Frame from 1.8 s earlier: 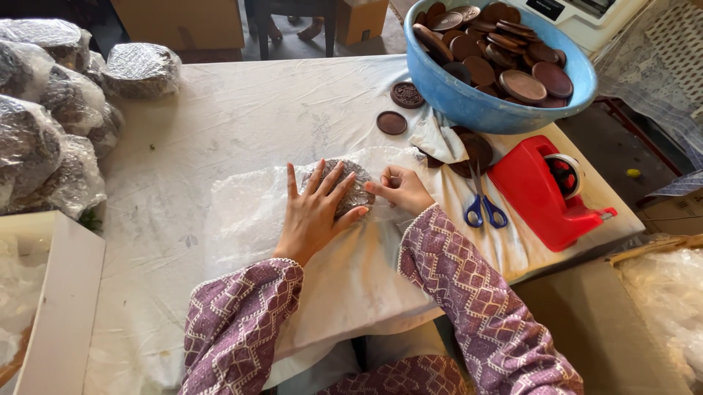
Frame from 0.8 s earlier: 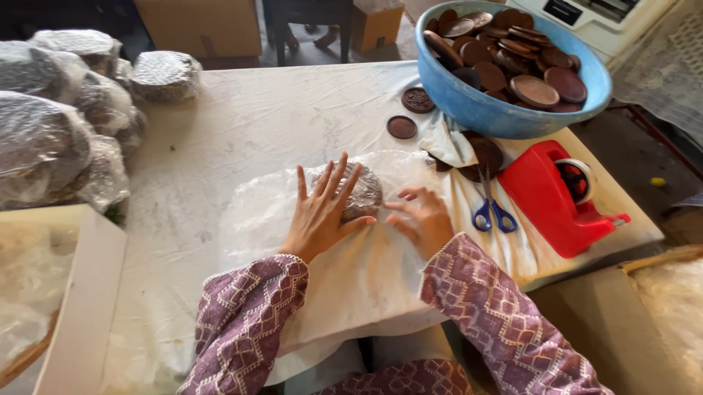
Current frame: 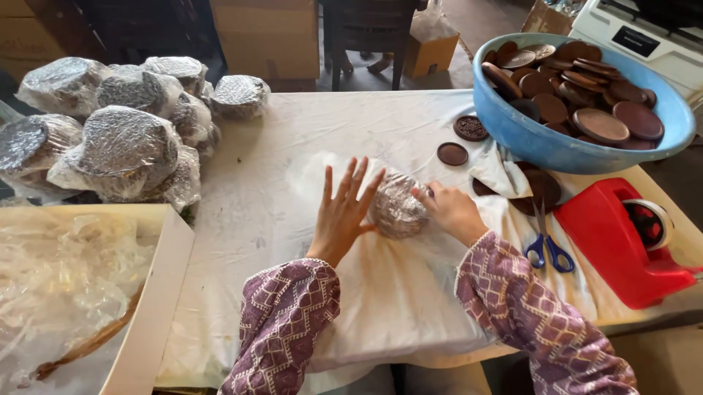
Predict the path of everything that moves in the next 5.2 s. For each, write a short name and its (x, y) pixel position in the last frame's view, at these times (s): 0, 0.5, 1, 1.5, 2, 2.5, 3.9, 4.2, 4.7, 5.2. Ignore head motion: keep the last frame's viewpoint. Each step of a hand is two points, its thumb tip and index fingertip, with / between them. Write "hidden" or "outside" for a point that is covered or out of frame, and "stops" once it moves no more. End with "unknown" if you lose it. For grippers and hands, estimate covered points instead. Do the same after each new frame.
stack of wooden coasters in clear plastic wrap: (398, 205) (400, 204) (396, 199) (395, 199) (397, 200) (397, 201) (406, 190) stops
left hand: (380, 236)/(383, 170) (367, 203)/(362, 189) (388, 219)/(371, 181) (387, 220)/(370, 182) (380, 210)/(367, 187) (371, 208)/(362, 208) (416, 239)/(406, 194) (442, 316)/(434, 262) (434, 284)/(440, 252) (414, 273)/(417, 269)
right hand: (412, 192)/(427, 191) (438, 200)/(437, 177) (425, 204)/(401, 185) (422, 204)/(393, 187) (429, 199)/(424, 174) (428, 196)/(423, 179) (434, 263)/(425, 235) (461, 300)/(450, 267) (472, 256)/(449, 241) (457, 249)/(453, 243)

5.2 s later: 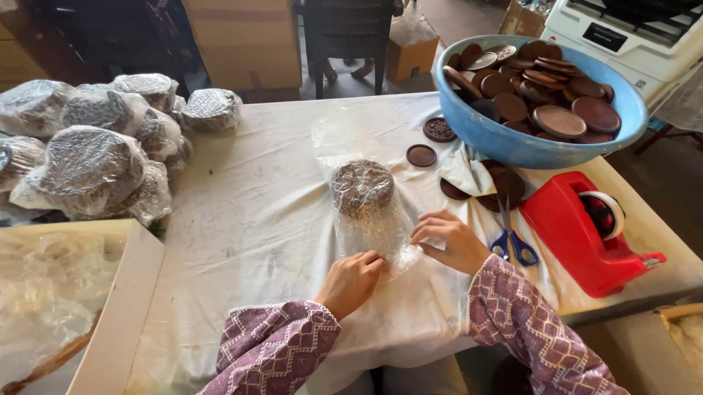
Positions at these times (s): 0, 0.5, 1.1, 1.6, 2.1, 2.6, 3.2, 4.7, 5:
left hand: (377, 274)/(380, 270) (367, 266)/(371, 263) (387, 264)/(389, 238) (376, 259)/(376, 248) (388, 271)/(378, 268) (382, 273)/(381, 257) (369, 265)/(366, 236) (371, 237)/(358, 225) (389, 280)/(379, 256)
right hand: (419, 248)/(415, 243) (393, 233)/(393, 221) (390, 231)/(391, 222) (396, 239)/(385, 234) (387, 237)/(382, 224) (386, 236)/(387, 223) (386, 256)/(378, 242) (381, 252)/(390, 242) (384, 243)/(388, 236)

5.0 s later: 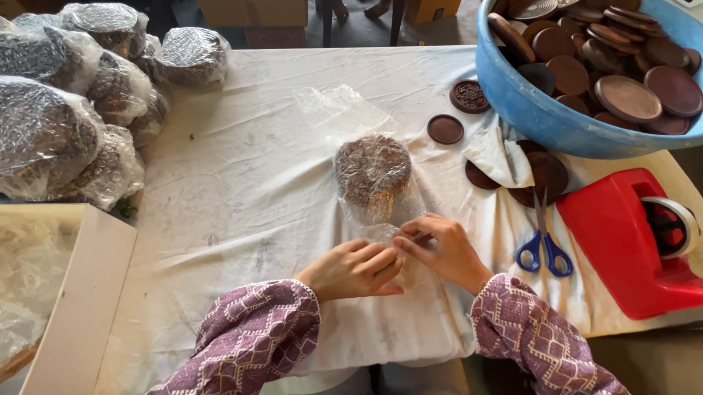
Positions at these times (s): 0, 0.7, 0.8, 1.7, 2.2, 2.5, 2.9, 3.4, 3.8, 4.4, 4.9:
stack of wooden coasters in clear plastic wrap: (372, 172) (375, 174) (376, 173) (376, 183) (378, 185) (373, 187) (364, 188) (373, 188) (385, 191) (379, 186) (379, 187)
left hand: (403, 288)/(393, 259) (391, 249)/(386, 239) (381, 236)/(374, 231) (393, 259)/(387, 252) (386, 270)/(383, 216) (379, 236)/(384, 222) (367, 222)/(358, 197) (378, 198)/(370, 174) (393, 186)/(380, 153) (404, 200)/(394, 162) (397, 194)/(376, 177)
right hand: (398, 241)/(404, 231) (397, 237)/(398, 224) (398, 237)/(401, 226) (404, 261)/(395, 243) (405, 253)/(402, 242) (396, 226)/(401, 215) (383, 203)/(393, 194) (389, 196)/(394, 197) (417, 206)/(419, 173) (407, 224)/(420, 196) (415, 224)/(421, 212)

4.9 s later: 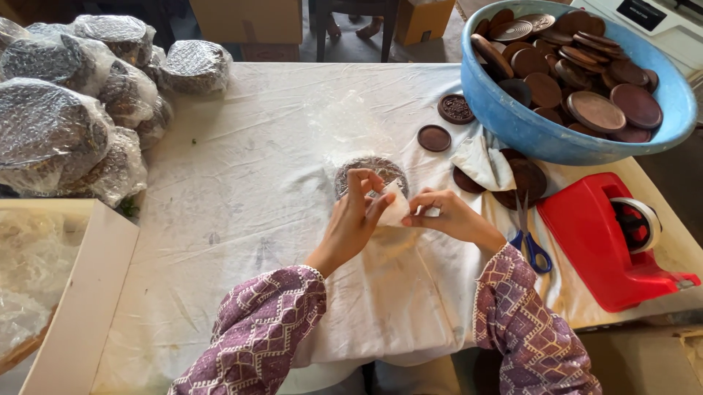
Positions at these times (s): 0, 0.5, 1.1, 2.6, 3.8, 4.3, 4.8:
left hand: (389, 195)/(370, 180) (389, 200)/(370, 187) (387, 196)/(368, 187) (353, 236)/(349, 236) (393, 205)/(395, 166) (389, 196)/(387, 142) (384, 204)/(386, 166)
right hand: (407, 226)/(412, 215) (406, 223)/(404, 210) (400, 226)/(399, 211) (392, 225)/(386, 212) (399, 202)/(411, 190) (394, 202)/(391, 186) (397, 198)/(398, 196)

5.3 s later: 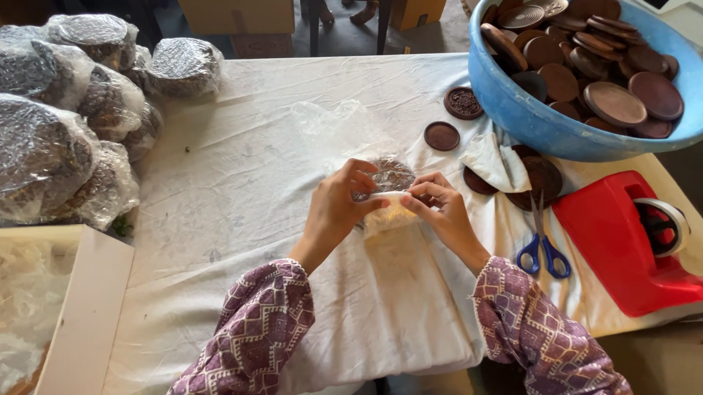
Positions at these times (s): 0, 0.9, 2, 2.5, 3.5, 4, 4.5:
left hand: (388, 203)/(374, 170) (378, 200)/(337, 168) (415, 229)/(396, 202) (420, 239)/(399, 199) (422, 235)/(401, 197) (421, 234)/(402, 198) (414, 232)/(404, 199)
right hand: (405, 200)/(406, 199) (400, 206)/(412, 170) (404, 192)/(411, 167) (577, 223)/(596, 200) (701, 249)/(693, 259) outside/(702, 264) outside

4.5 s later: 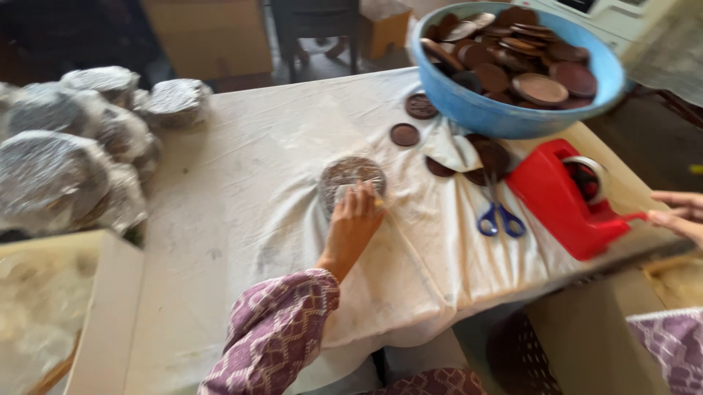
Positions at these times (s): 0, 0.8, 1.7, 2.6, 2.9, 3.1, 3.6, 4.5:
piece of clear tape: hidden (610, 249) (363, 180) (349, 182) (349, 188) (349, 187) hidden hidden
right hand: (655, 214)/(654, 201) (622, 248)/(622, 242) (373, 180)/(374, 173) (353, 183)/(353, 175) (351, 189)/(354, 175) (350, 188)/(354, 175) (368, 127)/(369, 123) (379, 182)/(351, 171)

